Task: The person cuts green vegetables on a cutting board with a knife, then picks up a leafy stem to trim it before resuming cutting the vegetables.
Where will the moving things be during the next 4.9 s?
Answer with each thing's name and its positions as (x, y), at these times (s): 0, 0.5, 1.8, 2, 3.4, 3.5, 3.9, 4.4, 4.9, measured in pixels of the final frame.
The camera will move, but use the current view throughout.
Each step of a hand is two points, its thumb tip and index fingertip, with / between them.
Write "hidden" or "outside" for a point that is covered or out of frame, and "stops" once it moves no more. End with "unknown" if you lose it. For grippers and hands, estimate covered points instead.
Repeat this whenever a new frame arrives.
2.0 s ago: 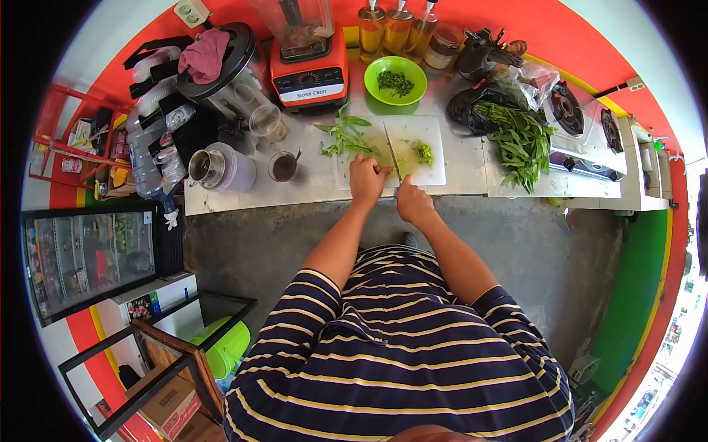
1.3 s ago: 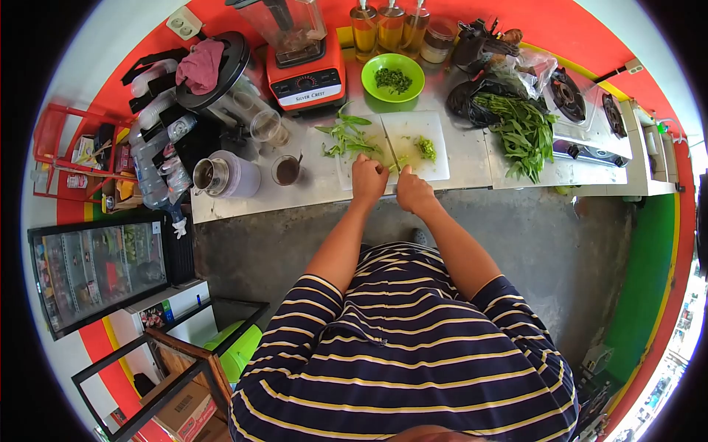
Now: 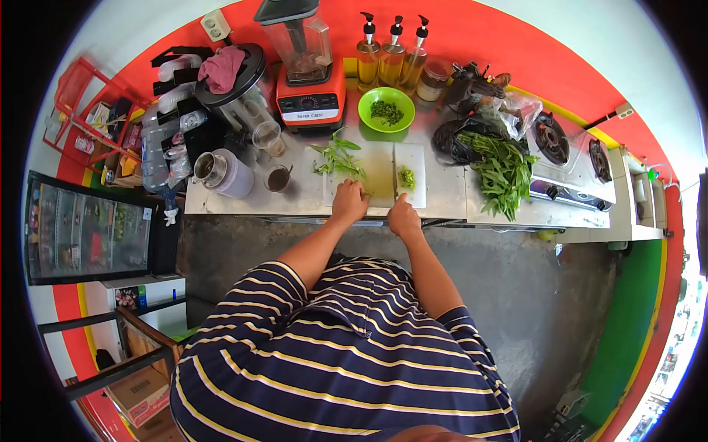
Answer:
kitchen knife: (395, 180) (389, 181) (381, 178) (380, 185) (407, 187) (405, 185) (386, 185) stops
left hand: (365, 193)/(360, 192) (376, 183)/(374, 181) (373, 191)/(372, 188) (372, 190)/(373, 188) (383, 189)/(383, 182) (382, 189)/(382, 184) (382, 188)/(383, 186) stops
right hand: (396, 207)/(404, 199) (394, 208)/(400, 203) (385, 208)/(392, 197) (383, 216)/(389, 206) (414, 212)/(417, 202) (411, 210)/(415, 200) (395, 212)/(401, 204) (393, 221)/(398, 208) (393, 219)/(398, 209)

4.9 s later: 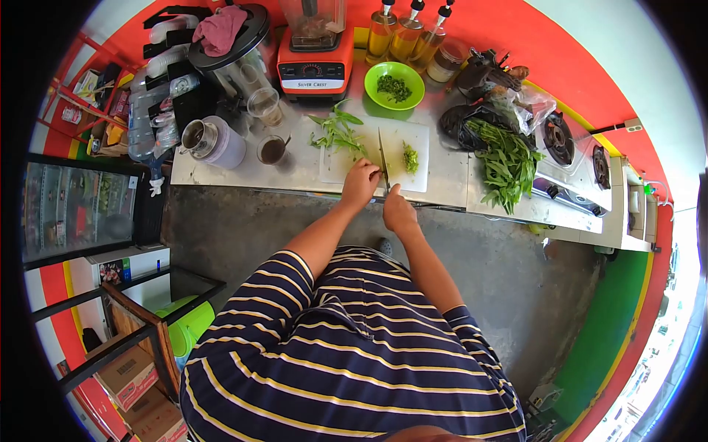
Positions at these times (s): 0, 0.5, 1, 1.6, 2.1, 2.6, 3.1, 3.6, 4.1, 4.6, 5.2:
kitchen knife: (385, 168) (382, 167) (379, 163) (393, 179) (417, 180) (411, 191) (413, 165) (415, 167) (433, 181) (434, 186) (415, 176)
long green vegetable stem: hidden hidden hidden hidden hidden (365, 113) (355, 141) (383, 168) (376, 170) (385, 168) (394, 167)
left hand: (379, 171)/(379, 168) (376, 174)/(375, 169) (375, 174)/(373, 171) (337, 158)/(341, 153) (357, 137)/(356, 134) (373, 110)/(371, 109) (359, 139)/(358, 136) (388, 169)/(388, 166) (410, 201)/(409, 196) (394, 169)/(396, 158) (405, 168)/(400, 162)
right hand: (391, 201)/(398, 191) (388, 205)/(397, 190) (383, 202)/(391, 189) (409, 204)/(414, 205) (429, 206)/(434, 208) (426, 215)/(430, 215) (430, 186)/(433, 187) (425, 194)/(429, 194) (440, 207)/(443, 207) (439, 213)/(442, 215) (420, 201)/(421, 204)

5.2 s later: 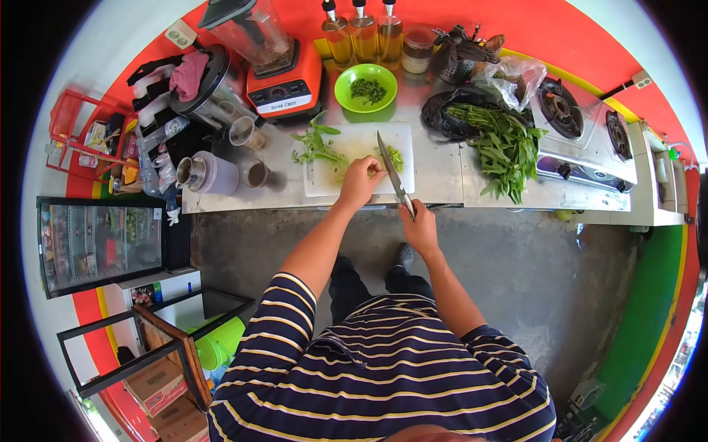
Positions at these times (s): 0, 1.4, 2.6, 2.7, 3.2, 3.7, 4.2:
kitchen knife: (395, 178) (368, 166) (362, 166) (363, 164) (363, 172) (359, 166) (356, 162)
long green vegetable stem: (374, 171) (359, 171) stops
left hand: (384, 170)/(377, 165) (347, 177)/(352, 167) stops
right hand: (402, 203)/(407, 206) (372, 195)/(382, 195) (366, 198)/(378, 195) (367, 193)/(378, 190) (367, 204)/(378, 196) (368, 205)/(376, 195) (366, 197)/(373, 186)

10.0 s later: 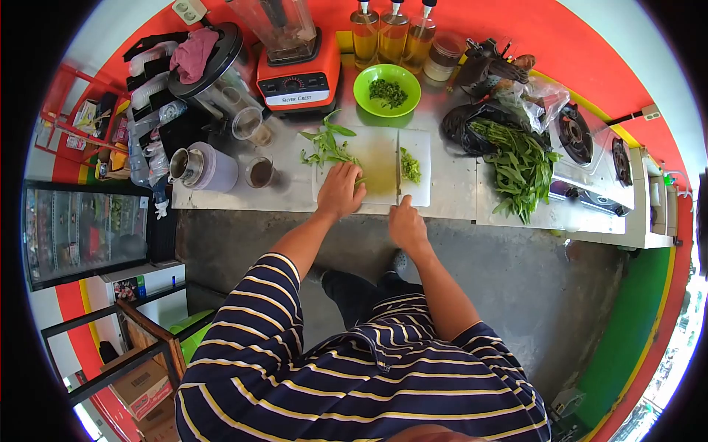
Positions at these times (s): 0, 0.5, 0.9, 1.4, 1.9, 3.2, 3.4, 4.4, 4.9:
kitchen knife: (399, 172) (374, 172) (373, 174) (370, 170) (370, 169) (367, 171) (366, 174) (383, 172) (402, 176)
left hand: (361, 180)/(359, 174) (363, 180)/(362, 174) (362, 178)/(361, 174) (362, 179)/(363, 173) (362, 179)/(363, 173) (360, 181)/(359, 175) (360, 180)/(360, 175) (361, 176)/(360, 172) (348, 170)/(347, 157)
right hand: (393, 205)/(405, 203) (375, 207)/(386, 204) (371, 210)/(382, 204) (370, 207)/(381, 199) (372, 206)/(382, 198) (371, 205)/(382, 198) (369, 211)/(379, 204) (380, 205)/(394, 203) (390, 204)/(402, 206)

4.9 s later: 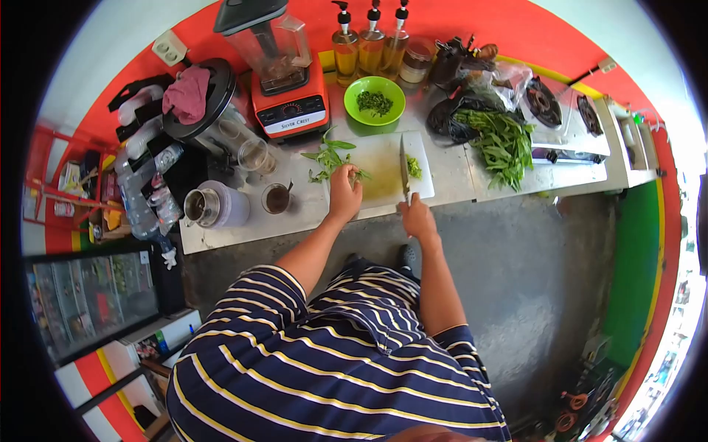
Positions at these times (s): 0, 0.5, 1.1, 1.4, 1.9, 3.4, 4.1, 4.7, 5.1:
kitchen knife: (405, 175) (398, 180) (389, 177) (410, 167) (406, 182) (399, 183) (393, 184) stops
thin leafy green stem: hidden (340, 166) (352, 181) (376, 178) (348, 208) (385, 187) stops
left hand: (358, 179)/(356, 168) (344, 176)/(343, 168) (349, 186)/(348, 174) (374, 190)/(373, 172) (355, 211)/(352, 202) (383, 185)/(382, 181) (385, 187)/(383, 182) (385, 188)/(383, 183) (385, 193)/(382, 186)
right hand: (401, 202)/(411, 201) (403, 207)/(409, 201) (404, 200)/(408, 193) (427, 190)/(428, 183) (426, 200)/(426, 197) (411, 204)/(416, 203) (403, 207)/(411, 204) (402, 214)/(409, 207) (404, 220)/(410, 208)

